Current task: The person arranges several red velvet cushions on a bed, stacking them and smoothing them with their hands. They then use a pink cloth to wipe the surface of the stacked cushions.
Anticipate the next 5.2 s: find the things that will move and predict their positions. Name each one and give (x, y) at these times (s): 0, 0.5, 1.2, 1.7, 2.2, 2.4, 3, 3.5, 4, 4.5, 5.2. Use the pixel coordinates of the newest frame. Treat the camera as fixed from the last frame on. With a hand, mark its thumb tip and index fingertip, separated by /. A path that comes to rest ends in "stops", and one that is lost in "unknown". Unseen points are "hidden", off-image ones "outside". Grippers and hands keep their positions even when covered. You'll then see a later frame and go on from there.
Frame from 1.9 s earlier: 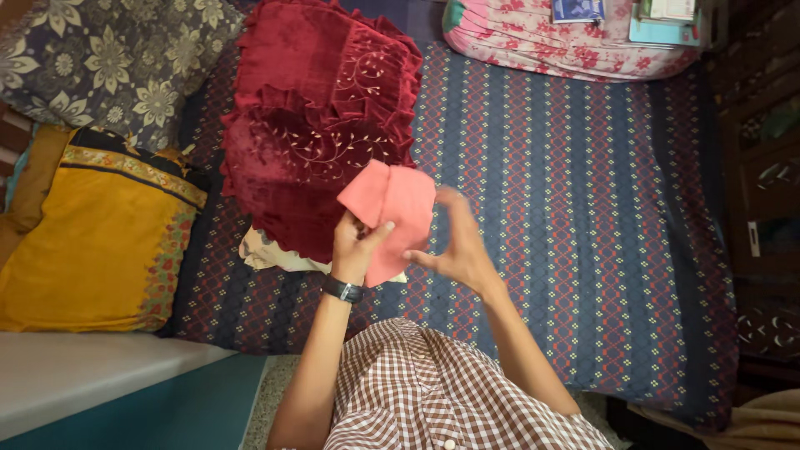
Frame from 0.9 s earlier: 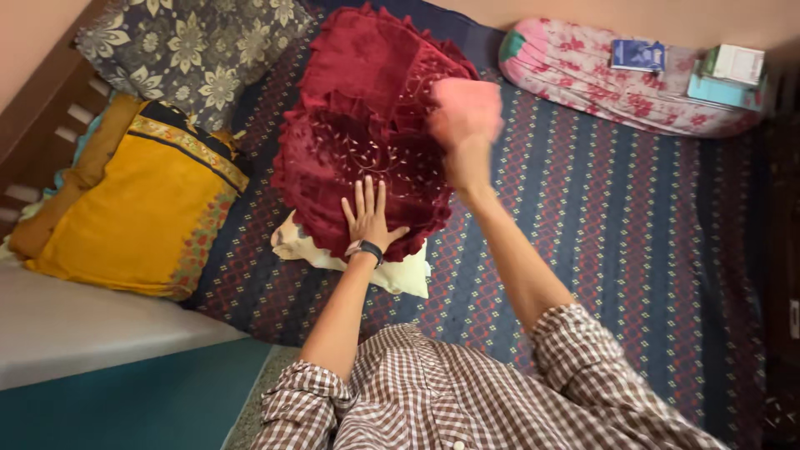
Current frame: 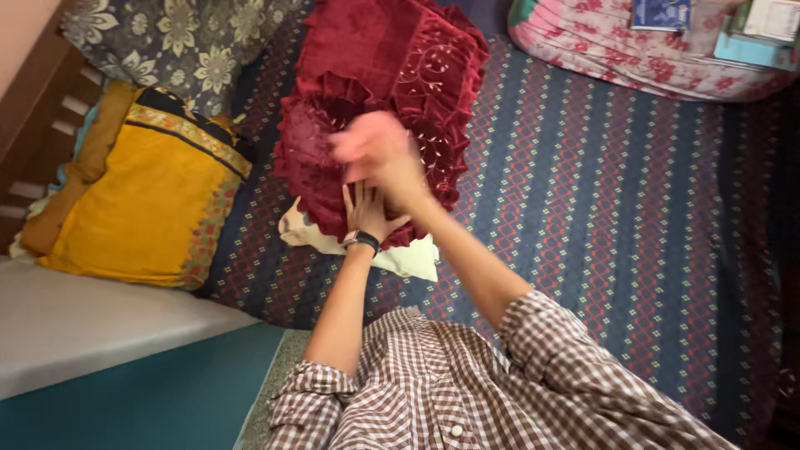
pink cleaning cloth: (370, 144) (386, 264) (489, 191) (498, 97) (426, 34) outside outside (495, 91) (514, 121) (467, 163) (466, 178)
left hand: (407, 221)/(379, 176) (391, 169)/(385, 156) (411, 197)/(387, 123) (412, 204)/(386, 125) (413, 205)/(391, 127) (414, 199)/(392, 125) (414, 197)/(387, 127) (411, 201)/(383, 127) (412, 204)/(385, 129) (412, 204)/(384, 130) (419, 204)/(393, 127)
right hand: (363, 160)/(356, 152) (386, 274)/(376, 261) (503, 171)/(477, 166) (492, 131)/(489, 95) (427, 77)/(411, 65) (381, 38)/(371, 30) outside (491, 102)/(486, 83) (500, 153)/(498, 121) (463, 206)/(445, 182) (462, 210)/(451, 187)

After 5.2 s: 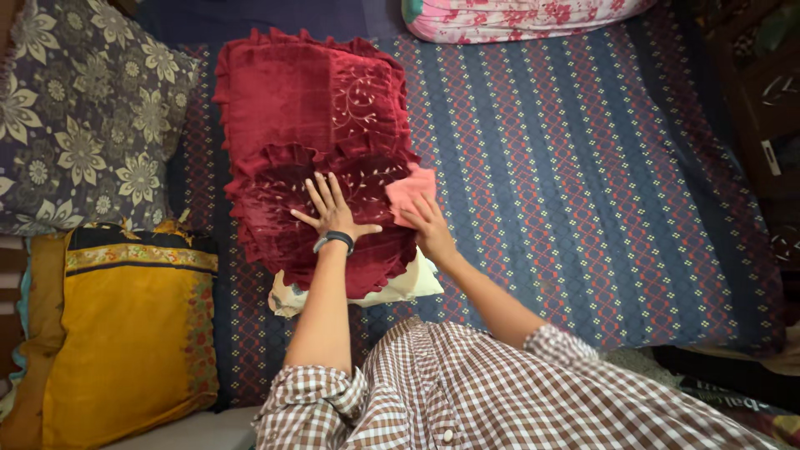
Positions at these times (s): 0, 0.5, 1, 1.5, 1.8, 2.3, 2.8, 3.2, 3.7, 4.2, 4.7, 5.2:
pink cleaning cloth: (411, 195) (415, 210) (450, 151) (493, 169) (371, 116) (227, 165) (319, 70) (430, 136) (430, 160) (395, 218) stops
left hand: (381, 234)/(326, 175) (381, 232)/(327, 174) (383, 232)/(324, 174) (364, 228)/(325, 194) (374, 244)/(328, 206) (375, 246)/(326, 205) (374, 245)/(322, 202) (372, 246)/(320, 202) (377, 248)/(326, 202) stops
right hand: (420, 225)/(401, 208) (432, 246)/(407, 228) (442, 183)/(442, 161) (493, 180)/(491, 156) (377, 162)/(362, 134) (248, 197)/(236, 186) (349, 88)/(336, 72) (436, 172)/(421, 150) (438, 208)/(416, 185) (407, 244)/(386, 238) stops

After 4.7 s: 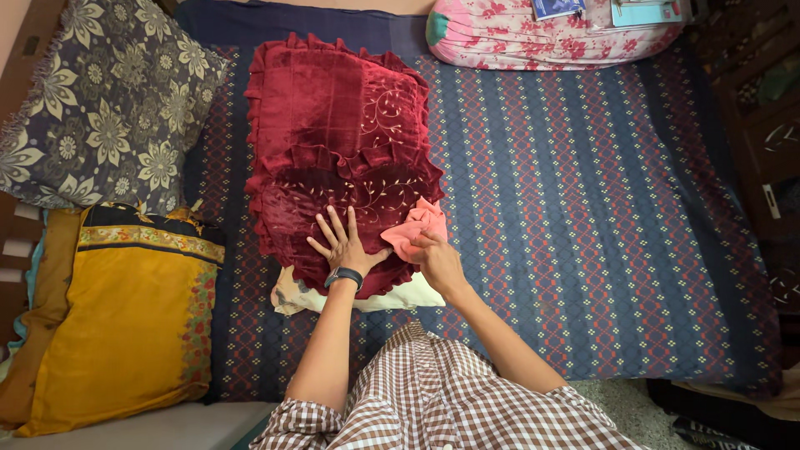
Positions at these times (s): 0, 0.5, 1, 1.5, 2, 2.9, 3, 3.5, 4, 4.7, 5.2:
pink cleaning cloth: (415, 230) (415, 231) (415, 230) (415, 229) (419, 232) (445, 244) (460, 224) (360, 184) (364, 205) (464, 162) (403, 181)
right hand: (420, 255)/(404, 248) (423, 255)/(404, 249) (425, 254)/(405, 247) (421, 253)/(403, 249) (419, 254)/(411, 255) (444, 255)/(444, 259) (460, 235)/(454, 233) (390, 228)/(356, 200) (381, 238)/(358, 214) (473, 193)/(471, 160) (404, 224)/(389, 190)

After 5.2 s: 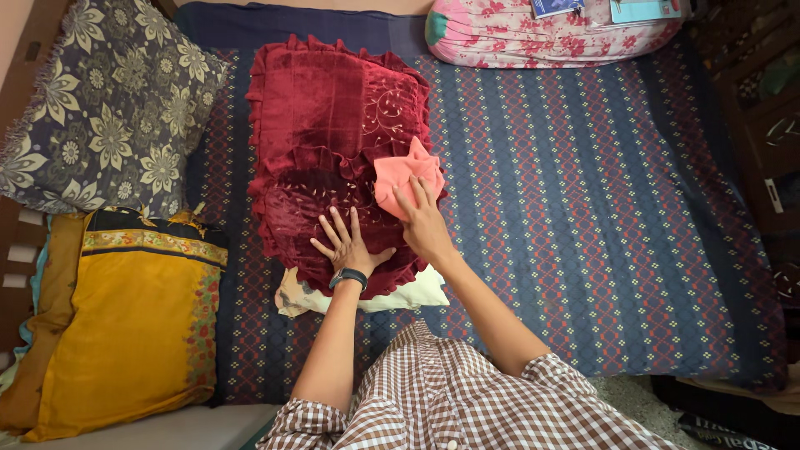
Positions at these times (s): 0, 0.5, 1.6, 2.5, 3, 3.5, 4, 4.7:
pink cleaning cloth: (408, 179) (406, 182) (392, 191) (374, 235) (484, 192) (436, 225) (442, 237) (401, 297)
right hand: (409, 221)/(394, 188) (407, 220)/(394, 187) (421, 195)/(417, 163) (391, 230)/(382, 215) (499, 192)/(500, 194) (437, 242)/(432, 223) (451, 241)/(448, 230) (408, 290)/(387, 271)

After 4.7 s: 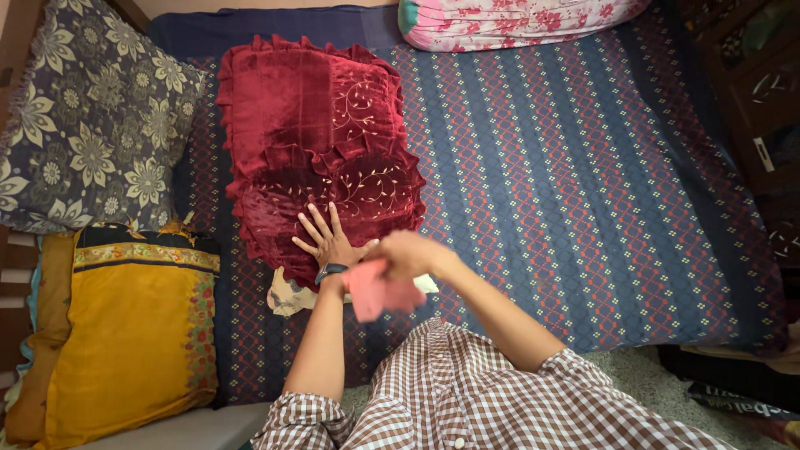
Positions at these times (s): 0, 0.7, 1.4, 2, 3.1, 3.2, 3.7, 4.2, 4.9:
pink cleaning cloth: (380, 289) (349, 186) (348, 186) (433, 121) (349, 137) (366, 133) (424, 163) (418, 236) (385, 191)
right hand: (386, 281)/(365, 265) (365, 227)/(334, 192) (364, 223)/(336, 193) (436, 155)/(430, 126) (365, 165)/(337, 152) (384, 161)/(353, 144) (419, 185)/(411, 164) (425, 256)/(403, 243) (392, 230)/(366, 221)

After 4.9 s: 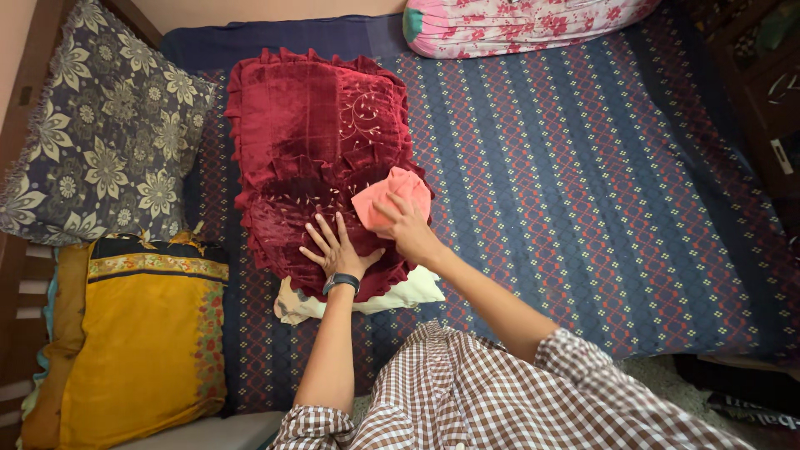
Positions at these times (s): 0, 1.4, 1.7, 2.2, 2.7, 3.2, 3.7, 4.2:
pink cleaning cloth: (392, 201) (441, 265) (433, 208) (414, 246) (422, 239) (344, 197) (365, 205) (395, 190)
right hand: (400, 240)/(374, 231) (444, 277)/(435, 280) (439, 234)/(419, 223) (429, 276)/(407, 272) (430, 251)/(418, 231) (363, 229)/(347, 205) (382, 241)/(363, 219) (410, 221)/(395, 205)

